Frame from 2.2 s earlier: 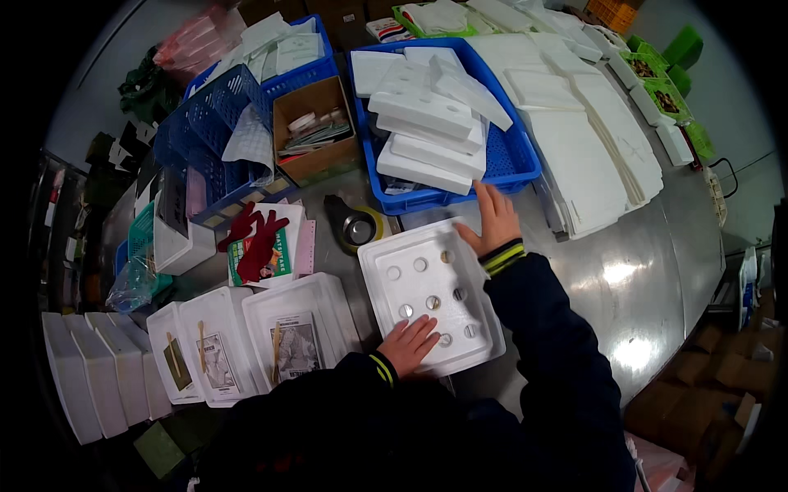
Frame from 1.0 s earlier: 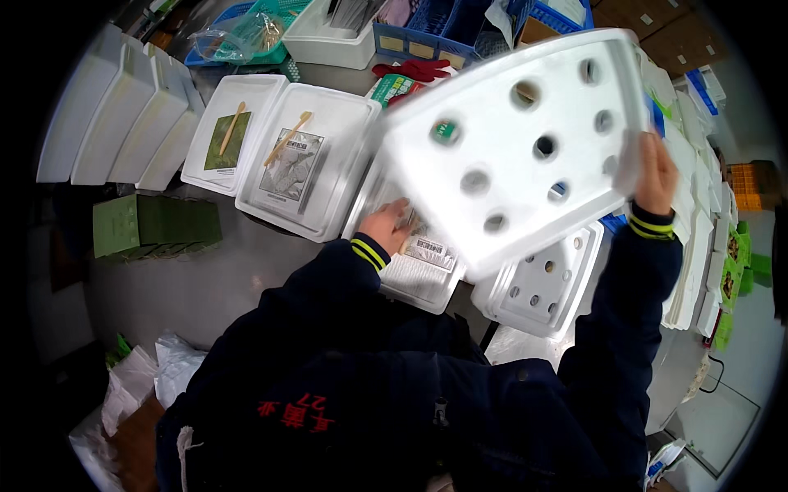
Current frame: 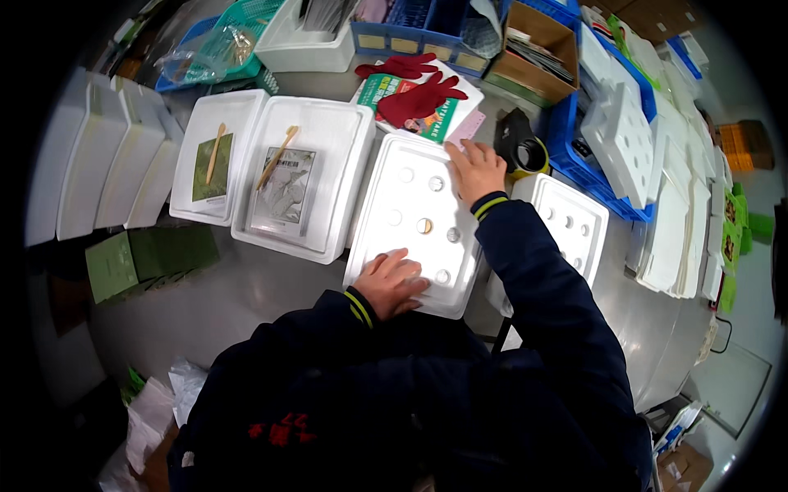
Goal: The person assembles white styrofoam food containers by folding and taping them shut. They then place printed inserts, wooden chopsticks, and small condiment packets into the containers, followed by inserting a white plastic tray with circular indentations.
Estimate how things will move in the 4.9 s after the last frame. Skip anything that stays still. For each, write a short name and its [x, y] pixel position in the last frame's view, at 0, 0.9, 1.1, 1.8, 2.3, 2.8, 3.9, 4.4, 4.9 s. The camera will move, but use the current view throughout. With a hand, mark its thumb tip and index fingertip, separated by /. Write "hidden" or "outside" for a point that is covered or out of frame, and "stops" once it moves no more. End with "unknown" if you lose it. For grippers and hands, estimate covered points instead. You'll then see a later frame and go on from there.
white foam tray with round holes: [622, 141] [618, 132] [631, 59] [273, 167] [273, 171] [297, 164] stops
white foam tray with round holes: hidden hidden hidden hidden hidden [622, 116] [704, 125] [220, 120] [215, 149]
left hand: [413, 304]/[422, 283] [442, 272]/[449, 224] [406, 249]/[398, 207] [291, 244]/[284, 214] [287, 249]/[288, 217] [287, 211]/[270, 170] [294, 197]/[275, 159] [174, 183]/[179, 169] [190, 186]/[185, 170]
right hand: [455, 165]/[451, 148] [641, 149]/[655, 139] [663, 132]/[675, 119] [313, 101]/[315, 95] [319, 117]/[315, 96] [366, 101]/[372, 72] [683, 196]/[699, 198] [261, 182]/[287, 152] [245, 109]/[250, 78]

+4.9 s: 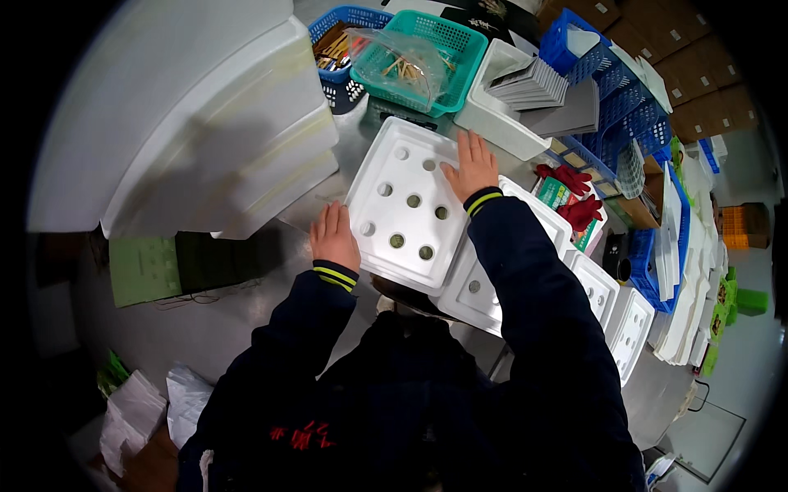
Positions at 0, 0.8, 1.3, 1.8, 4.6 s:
white foam tray with round holes: [406, 203] [373, 236] stops
left hand: [346, 232]/[341, 208] [430, 279]/[421, 230] [392, 297]/[400, 288] [402, 326]/[407, 315] [327, 234]/[335, 220]
right hand: [445, 168]/[462, 138] [426, 237]/[441, 212] [429, 360]/[420, 349] [423, 310]/[426, 301] [491, 348]/[495, 326]

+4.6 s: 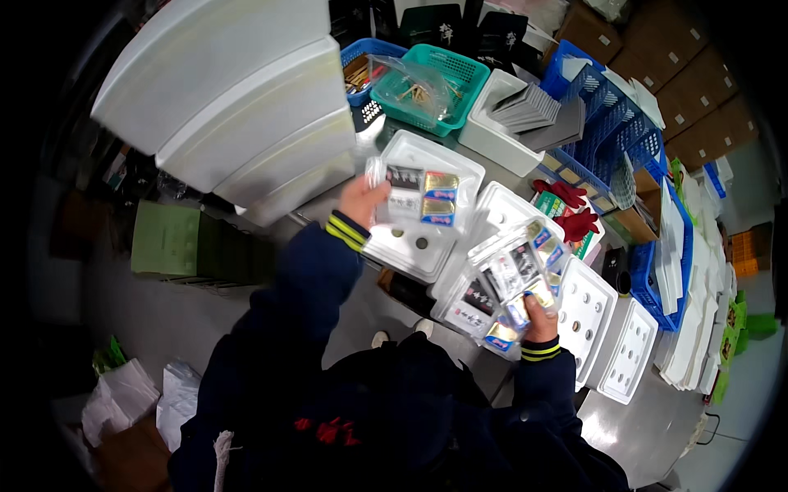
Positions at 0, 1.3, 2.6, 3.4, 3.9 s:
clear condiment packet: [419, 197] [437, 168] stops
clear condiment packet: [483, 316] [506, 356] [624, 338] stops
clear condiment packet: hidden [532, 318] [573, 305] stops
clear condiment packet: [542, 250] [562, 260] stops
clear condiment packet: [515, 277] [502, 217] [471, 201] [435, 211] [428, 352]
clear condiment packet: hidden [529, 246] [521, 242] [511, 224] [459, 355]
left hand: [387, 185]/[394, 176] [483, 190]/[475, 201] [441, 179]/[442, 189] [401, 191]/[399, 203] [433, 342]/[428, 339]
right hand: [527, 299]/[528, 282] [546, 338]/[545, 332] [516, 290]/[525, 249] [535, 243]/[541, 238] [463, 365]/[464, 362]

